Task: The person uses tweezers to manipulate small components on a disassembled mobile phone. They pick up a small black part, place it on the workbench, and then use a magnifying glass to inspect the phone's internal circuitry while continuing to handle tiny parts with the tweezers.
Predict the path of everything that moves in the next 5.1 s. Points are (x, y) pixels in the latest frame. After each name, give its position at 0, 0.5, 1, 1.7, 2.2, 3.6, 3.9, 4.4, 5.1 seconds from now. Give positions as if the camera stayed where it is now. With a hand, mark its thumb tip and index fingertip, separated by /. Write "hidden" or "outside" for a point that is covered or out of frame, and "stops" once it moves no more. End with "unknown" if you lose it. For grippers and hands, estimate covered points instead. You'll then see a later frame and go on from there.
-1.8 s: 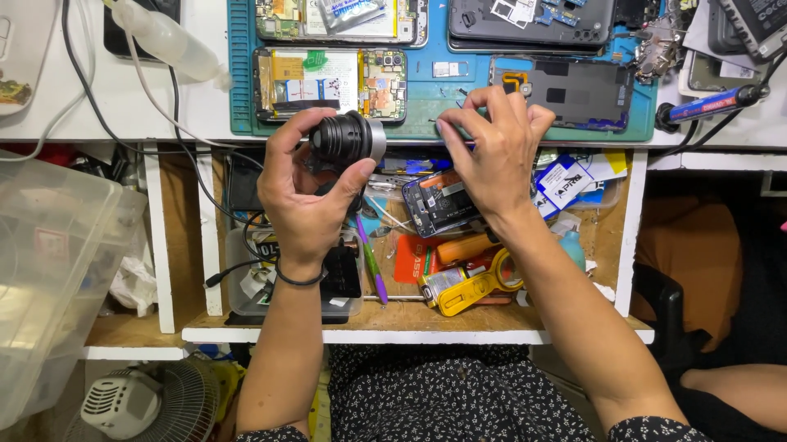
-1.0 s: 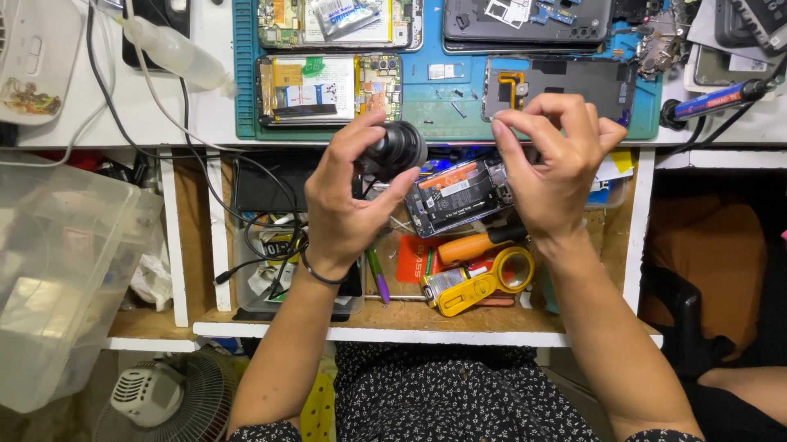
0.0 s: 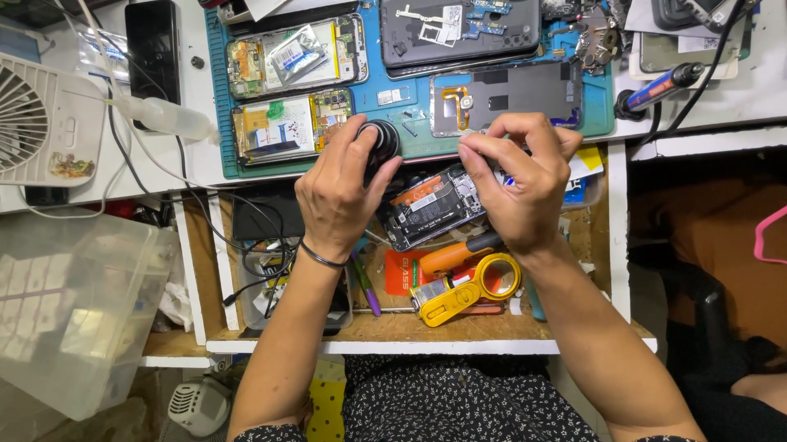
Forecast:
thin dark blue phone button strip: (409, 129) (409, 129) hidden hidden hidden (481, 165) (479, 170) stops
left hand: (399, 154)/(374, 130) (367, 98)/(353, 77) (409, 116)/(406, 125) (438, 141)/(411, 149) (432, 130)/(411, 130) (463, 159)/(458, 147) (464, 164)/(459, 153) (461, 167)/(458, 164) (461, 169)/(458, 165)
right hand: (460, 140)/(461, 138) (471, 141)/(474, 137) (477, 132)/(483, 130) (479, 132)/(484, 131) (482, 131)/(486, 128) (496, 157)/(480, 184) (494, 158)/(477, 184) (492, 160)/(473, 180) (493, 171)/(474, 180)

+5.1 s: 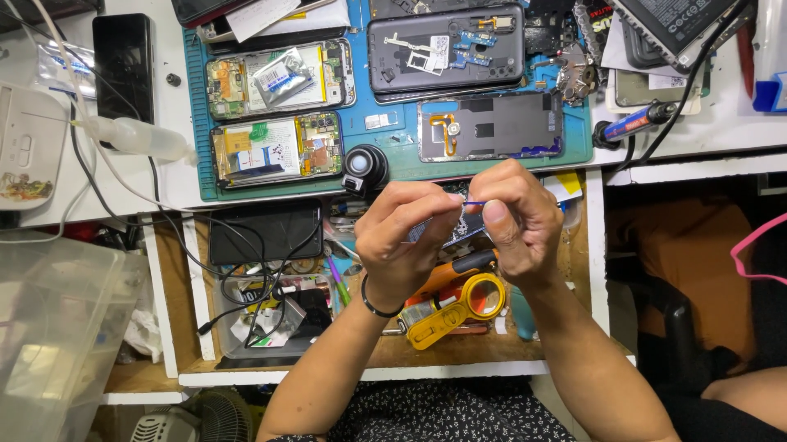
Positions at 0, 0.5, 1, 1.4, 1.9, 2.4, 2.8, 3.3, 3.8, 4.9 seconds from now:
right hand: (491, 204)/(471, 211) (491, 206)/(471, 219) (495, 203)/(476, 225) (493, 200)/(477, 228) (493, 196)/(475, 224) (498, 188)/(478, 211) (494, 192)/(476, 216) (495, 192)/(475, 218) (498, 195)/(472, 215) (498, 196)/(472, 212)

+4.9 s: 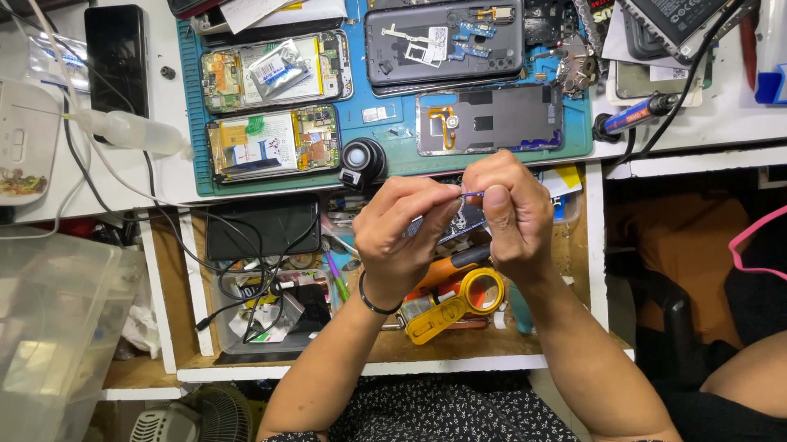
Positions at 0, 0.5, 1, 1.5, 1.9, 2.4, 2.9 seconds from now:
left hand: (458, 194)/(457, 189) (460, 196)/(458, 191) (463, 198)/(454, 196) (460, 202)/(450, 197) (459, 201)/(450, 197) (442, 208)/(431, 202) (457, 219)/(444, 211)
right hand: (496, 189)/(470, 205) (495, 188)/(466, 203) (503, 189)/(471, 207) (513, 192)/(484, 212) (514, 194)/(486, 209) (749, 309)/(717, 303) outside

